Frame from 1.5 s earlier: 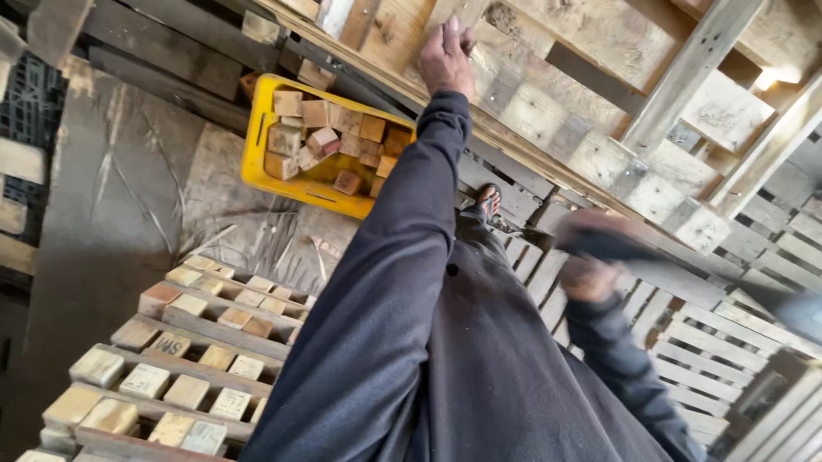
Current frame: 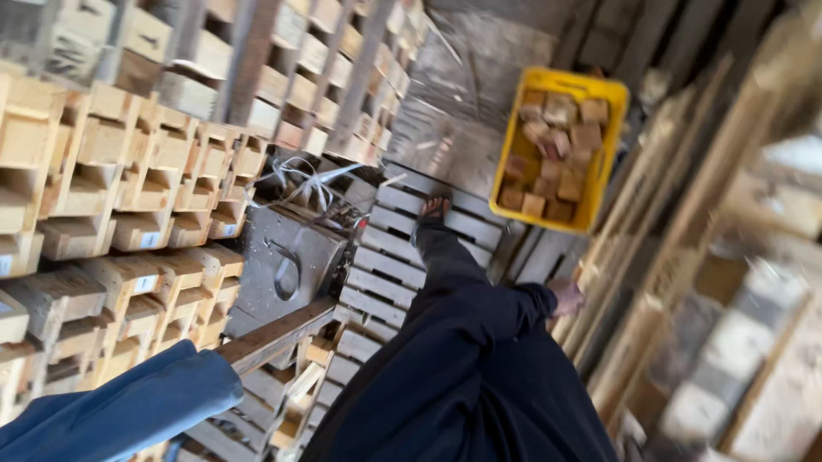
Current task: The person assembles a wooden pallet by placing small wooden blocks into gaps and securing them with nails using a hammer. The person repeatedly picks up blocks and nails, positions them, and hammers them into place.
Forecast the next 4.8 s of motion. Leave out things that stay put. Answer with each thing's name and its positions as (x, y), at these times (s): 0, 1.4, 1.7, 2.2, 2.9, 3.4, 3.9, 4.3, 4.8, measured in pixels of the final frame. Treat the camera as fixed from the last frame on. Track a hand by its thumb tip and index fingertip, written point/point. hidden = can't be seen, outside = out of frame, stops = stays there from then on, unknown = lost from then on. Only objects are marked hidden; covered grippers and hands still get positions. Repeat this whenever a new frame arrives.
pallet runner with three attached blocks: (719, 353) outside outside outside outside hidden hidden hidden hidden
left hand: (595, 310)/(599, 307) (250, 54)/(209, 46) (257, 80)/(210, 67) (255, 80)/(207, 73) (410, 150)/(418, 149) (494, 224)/(500, 228) (761, 197)/(728, 213) (784, 280)/outside (802, 264)/(809, 241)
right hand: (633, 388)/(694, 408) outside outside outside (429, 156)/(431, 145) (489, 248)/(493, 238) (631, 355)/(634, 343) (788, 338)/outside (778, 334)/outside

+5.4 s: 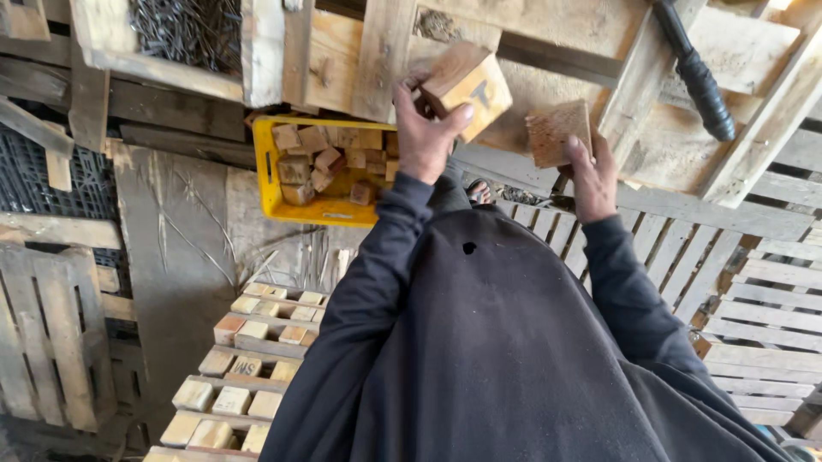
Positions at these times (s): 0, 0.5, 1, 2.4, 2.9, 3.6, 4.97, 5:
reddish wooden block with stamp: (465, 90) (497, 119) (484, 117) (425, 89) (416, 101) (417, 115) stops
rough-ended brown wooden block: (560, 133) (545, 118) (528, 108) (557, 124) (559, 135) (559, 143) (539, 143) (540, 143)
pale cream wooden block: hidden hidden hidden hidden hidden outside (668, 196) (671, 195)
left hand: (465, 112)/(433, 81) (493, 151)/(470, 70) (472, 145)/(487, 63) (416, 120)/(392, 37) (391, 119)/(405, 49) outside (590, 131)/(583, 105) (589, 130)/(584, 105)
right hand: (579, 137)/(579, 121) (566, 120)/(559, 117) (528, 107)/(570, 76) (542, 142)/(574, 86) (560, 162)/(558, 108) (523, 183)/(555, 118) (610, 203)/(692, 192) (611, 203)/(694, 193)

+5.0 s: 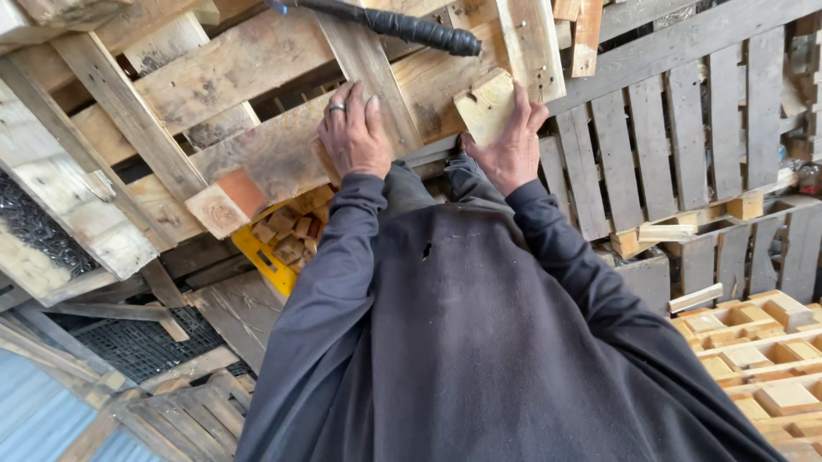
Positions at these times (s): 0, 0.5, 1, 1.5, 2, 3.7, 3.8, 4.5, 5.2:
rough-ended brown wooden block: (337, 148) (358, 149) (266, 96) (497, 118) (495, 107) (509, 76) stops
pale cream wooden block: (488, 108) (495, 103) (345, 144) (340, 147) (340, 147) (339, 135) (335, 133) (339, 135) (344, 136)
long weathered wooden plank: hidden hidden hidden hidden hidden outside outside (274, 66) (382, 164)
left hand: (375, 104)/(358, 86) (378, 179)/(332, 105) (311, 133)/(213, 61) (503, 147)/(501, 68) (476, 149)/(430, 46) (383, 77)/(366, 63) (381, 74)/(362, 56) (240, 119)/(256, 71) (262, 235)/(278, 215)
right hand: (469, 139)/(527, 80) (475, 132)/(540, 91) (351, 186)/(379, 130) (453, 195)/(474, 177) (494, 161)/(535, 89) outside outside (457, 188)/(455, 157) (559, 96)/(569, 87)

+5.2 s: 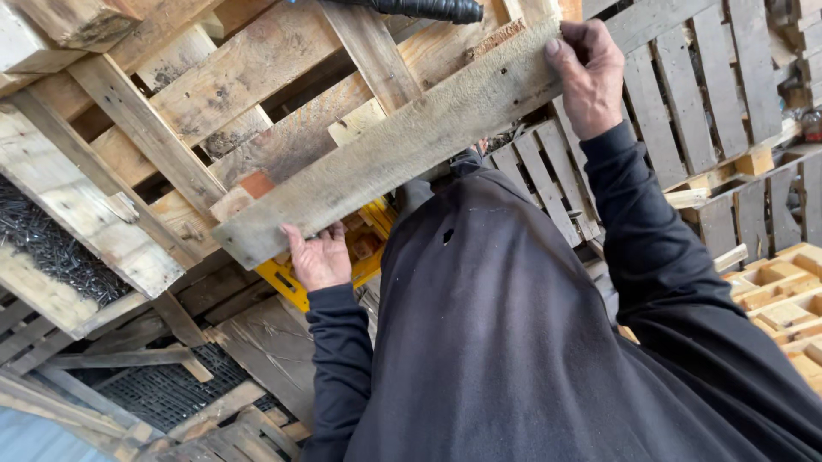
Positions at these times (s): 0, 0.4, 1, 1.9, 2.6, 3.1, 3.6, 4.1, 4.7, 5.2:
long weathered wooden plank: (392, 144) (383, 134) (383, 142) (364, 150) (349, 124) stops
handful of nails: hidden hidden hidden hidden hidden hidden hidden hidden (58, 238) (76, 233)
left hand: (282, 233)/(294, 214) (361, 180)/(306, 190) (493, 117)/(476, 26) (513, 110)/(489, 23) (250, 191)/(232, 186) unknown
right hand: (553, 52)/(559, 43) (547, 88)/(540, 39) (502, 85)/(488, 32) (530, 74)/(503, 19) (303, 201)/(292, 199) unknown

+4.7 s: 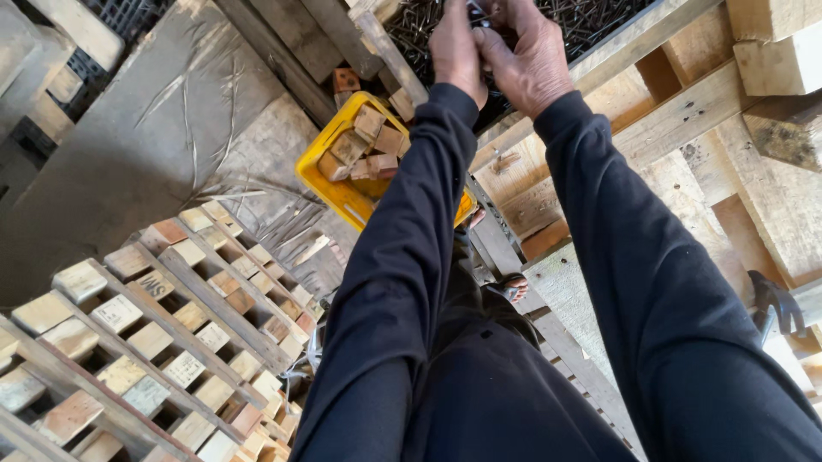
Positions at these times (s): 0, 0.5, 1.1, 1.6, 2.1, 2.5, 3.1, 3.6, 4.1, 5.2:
claw hammer with black grip: (768, 314) (768, 314) (768, 314) (768, 314) (768, 314) (768, 314) (768, 314) (768, 314) (757, 384) outside
handful of nails: (477, 15) (467, 21) (476, 40) (475, 44) (476, 23) (611, 156) (695, 362) (697, 407) (680, 385) (657, 384)
left hand: outside/(484, 9) (472, 9)/(466, 7) (460, 8)/(480, 6) (446, 11)/(472, 21) outside (611, 131)/(618, 140) (707, 315)/(744, 334) (733, 390)/(721, 400) (704, 400)/(695, 392) (666, 395)/(659, 391)
right hand: (485, 32)/(482, 4) (509, 1)/outside outside (481, 47)/(481, 8) (517, 59)/(528, 30) (627, 165)/(638, 153) (761, 444)/(748, 435) outside (718, 385)/(726, 378) outside

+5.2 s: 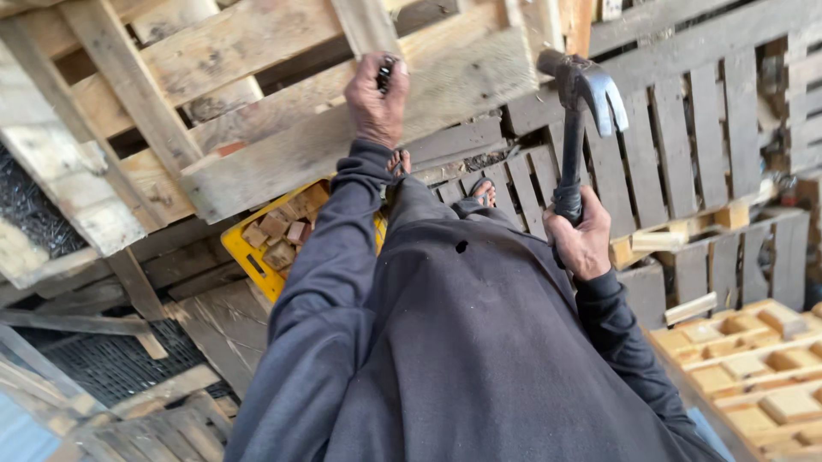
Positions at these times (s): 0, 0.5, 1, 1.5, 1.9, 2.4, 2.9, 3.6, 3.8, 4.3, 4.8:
claw hammer with black grip: (572, 154) (530, 162) (576, 164) (576, 141) (567, 143) (560, 140) (560, 141) (582, 130) (548, 124) (564, 106) (568, 101)
handful of nails: (385, 74) (472, 73) (497, 83) (476, 43) (461, 26) (464, 15) (461, 16) (484, 57) (482, 51) (442, 31) (452, 7)
left hand: (402, 65)/(400, 71) (500, 76)/(498, 68) (516, 88)/(517, 76) (486, 42)/(487, 35) (469, 31)/(473, 16) (471, 21)/outside (477, 4)/outside (509, 58)/(504, 51) (512, 54)/(512, 39) (438, 23)/(439, 5) (455, 18)/outside
right hand: (548, 214)/(557, 202) (519, 213)/(527, 208) (546, 210)/(554, 211) (560, 197)/(563, 212) (563, 178)/(575, 186) (558, 170)/(570, 172) (545, 181)/(550, 193) (555, 192)/(556, 198) (548, 178)/(553, 182) (577, 152)/(592, 160) (583, 152)/(584, 173)

